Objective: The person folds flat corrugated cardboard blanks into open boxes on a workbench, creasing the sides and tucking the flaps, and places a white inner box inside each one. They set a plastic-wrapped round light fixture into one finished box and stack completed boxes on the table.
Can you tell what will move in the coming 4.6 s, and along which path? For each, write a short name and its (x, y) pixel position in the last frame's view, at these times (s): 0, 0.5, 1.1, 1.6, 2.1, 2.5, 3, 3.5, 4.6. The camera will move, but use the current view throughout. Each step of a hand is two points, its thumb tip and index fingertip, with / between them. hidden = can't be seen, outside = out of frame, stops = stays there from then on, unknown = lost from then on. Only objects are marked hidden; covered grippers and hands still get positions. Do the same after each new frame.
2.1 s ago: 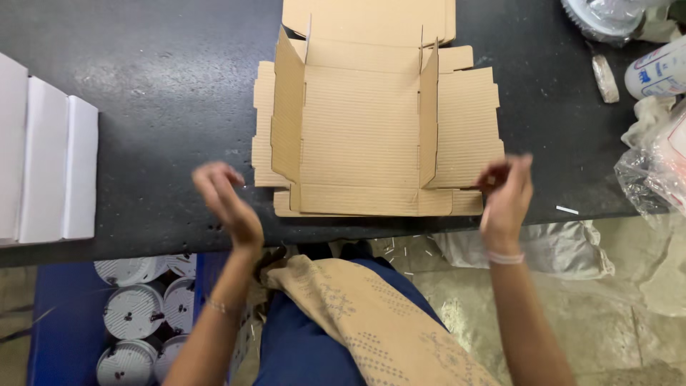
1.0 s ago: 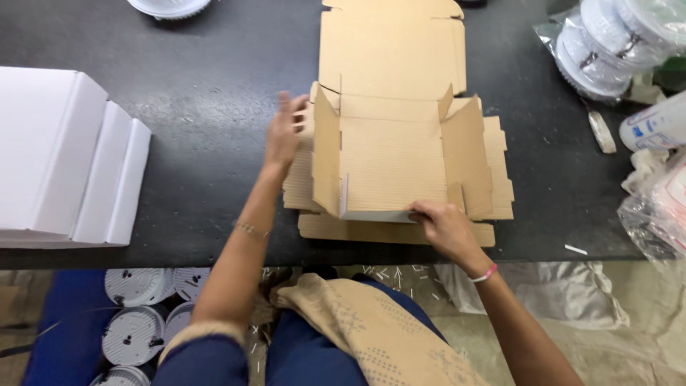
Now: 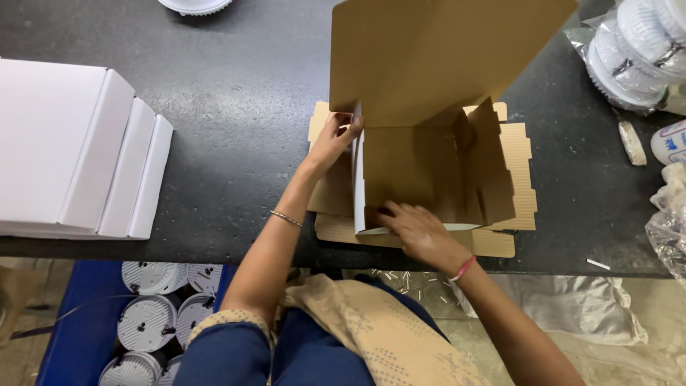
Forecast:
white and brown cardboard box: (416, 161) (423, 161) (426, 146) (445, 149) (441, 145) (418, 134) (413, 136) (408, 136) (413, 127)
left hand: (358, 122)/(353, 115) (378, 129)/(352, 112) (364, 145)/(340, 134) (419, 202)/(407, 187) (347, 136)/(376, 122) (373, 179)/(385, 184) (422, 234)/(402, 202) (410, 219)/(411, 206) (425, 198)/(406, 186)
right hand: (401, 233)/(377, 211) (404, 240)/(390, 222) (392, 213)/(392, 195) (428, 213)/(439, 202) (414, 217)/(411, 197) (500, 163)/(495, 150) (485, 193)/(465, 172) (507, 193)/(455, 174) (450, 197)/(442, 172)

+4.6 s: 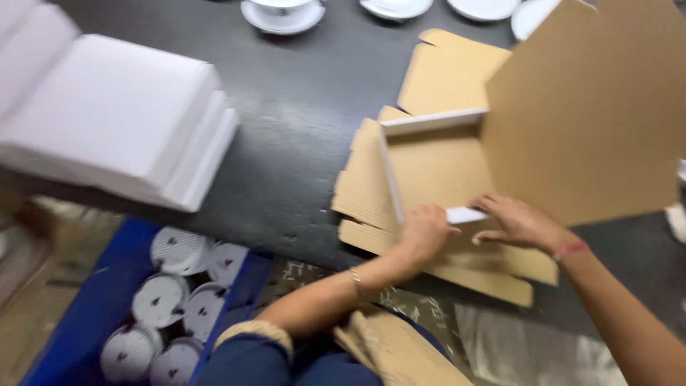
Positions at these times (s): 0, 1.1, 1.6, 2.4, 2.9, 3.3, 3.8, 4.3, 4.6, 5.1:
white and brown cardboard box: (450, 161) (462, 168) (462, 183) (443, 188) (443, 188) (447, 182) (465, 207) (447, 198) (486, 198) (480, 142)
plastic-wrapped round light fixture: hidden outside outside (472, 185) (432, 196) (432, 196) hidden hidden hidden hidden
left hand: (449, 233)/(433, 217) (425, 229)/(438, 219) (421, 250)/(425, 237) (384, 202)/(387, 191) (363, 132)/(340, 105) (390, 77)/(381, 58) (374, 183)/(387, 175) (380, 253)/(385, 203) (390, 190)/(366, 131) (398, 69)/(395, 74)
right hand: (475, 235)/(471, 210) (663, 121)/outside outside (528, 159)/(515, 160) (521, 155)/(520, 151) (529, 85)/(539, 80) (515, 209)/(501, 184) (482, 264)/(478, 214) (537, 199)/(541, 161) (569, 96)/(561, 94)

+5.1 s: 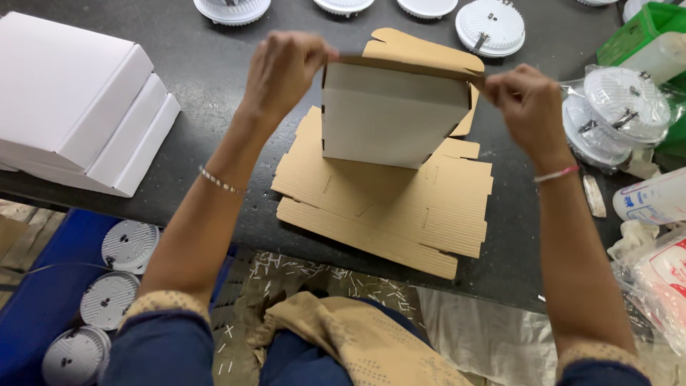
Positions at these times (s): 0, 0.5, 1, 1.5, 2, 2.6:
white and brown cardboard box: (391, 113) (393, 104) (389, 108) (385, 179) (338, 188) (99, 62)
left hand: (331, 53)/(329, 58) (343, 37)/(337, 37) (328, 97)/(333, 80) (286, 201)/(301, 187) (268, 220)/(278, 222) (130, 201)/(84, 196)
right hand: (488, 80)/(483, 80) (485, 74)/(483, 59) (486, 116)/(482, 115) (454, 171)/(429, 170) (413, 192)/(393, 192) (178, 91)/(185, 97)

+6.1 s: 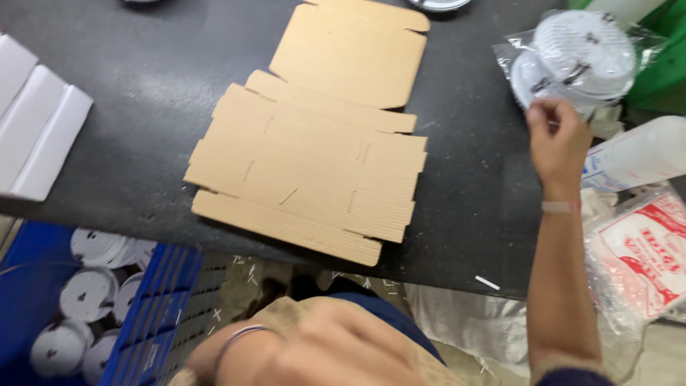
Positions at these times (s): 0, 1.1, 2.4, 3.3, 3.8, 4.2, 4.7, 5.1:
white and brown cardboard box: (311, 155) (328, 161) (324, 147) (327, 156) (332, 153) (328, 155) (321, 158) (307, 157)
right hand: (531, 114)/(532, 111) (341, 165)/(364, 133) (437, 209)/(434, 203) (387, 161)/(382, 158) (384, 126)/(400, 114) (367, 124)/(378, 120) (441, 105)/(411, 120) (355, 255)/(361, 242)

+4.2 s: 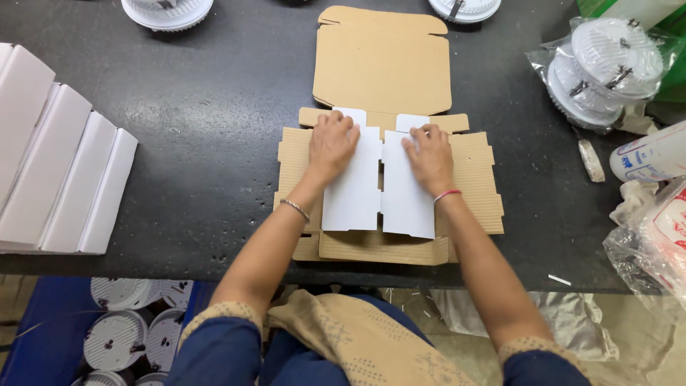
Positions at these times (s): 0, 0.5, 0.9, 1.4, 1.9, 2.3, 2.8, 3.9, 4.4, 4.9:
white and brown cardboard box: (381, 172) (382, 174) (381, 178) (380, 179) (388, 170) (391, 178) (396, 179) (434, 161) (430, 160) (393, 164)
left hand: (355, 127)/(349, 126) (292, 108)/(306, 113) (353, 280)/(341, 243) (341, 233)/(336, 208) (314, 88)/(334, 93) (313, 107)/(338, 124) (352, 146)/(338, 132) (407, 221)/(398, 189) (391, 209)/(382, 201) (368, 230)/(380, 204)
right hand: (407, 136)/(413, 130) (484, 113)/(449, 128) (427, 268)/(425, 254) (390, 261)/(381, 237) (417, 235)/(406, 226) (408, 243)/(389, 229) (386, 253)/(359, 235) (420, 227)/(427, 214) (409, 226)/(418, 219) (498, 187)/(478, 164)

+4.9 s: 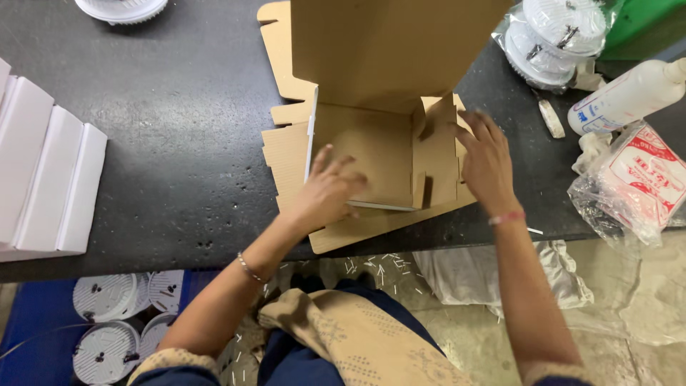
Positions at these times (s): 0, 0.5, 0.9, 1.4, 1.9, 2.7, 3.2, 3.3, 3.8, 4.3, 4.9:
white and brown cardboard box: (370, 139) (361, 124) (360, 125) (364, 122) (355, 120) (353, 120) (332, 131) (333, 132) (352, 134) (358, 126) (363, 118)
plastic-wrapped round light fixture: (564, 21) (564, 21) (564, 21) (564, 21) (564, 21) (564, 21) (564, 21) (564, 16) (535, 59) (362, 135) (360, 144)
left hand: (353, 207)/(361, 180) (370, 179)/(354, 160) (374, 200)/(368, 181) (372, 191)/(366, 191) (359, 168)/(348, 147) (383, 168)/(361, 173) (369, 195)/(383, 169) (360, 202)/(379, 178) (374, 198)/(388, 176) (287, 170)/(285, 155) (287, 16)/outside
right hand: (470, 150)/(449, 130) (450, 169)/(433, 148) (448, 168)/(413, 157) (454, 170)/(412, 162) (422, 131)/(397, 123) (380, 172)/(393, 157) (500, 47)/(529, 12) (524, 41)/(540, 14) (538, 93)/(543, 57) (375, 179)/(364, 155) (434, 23)/(447, 4)

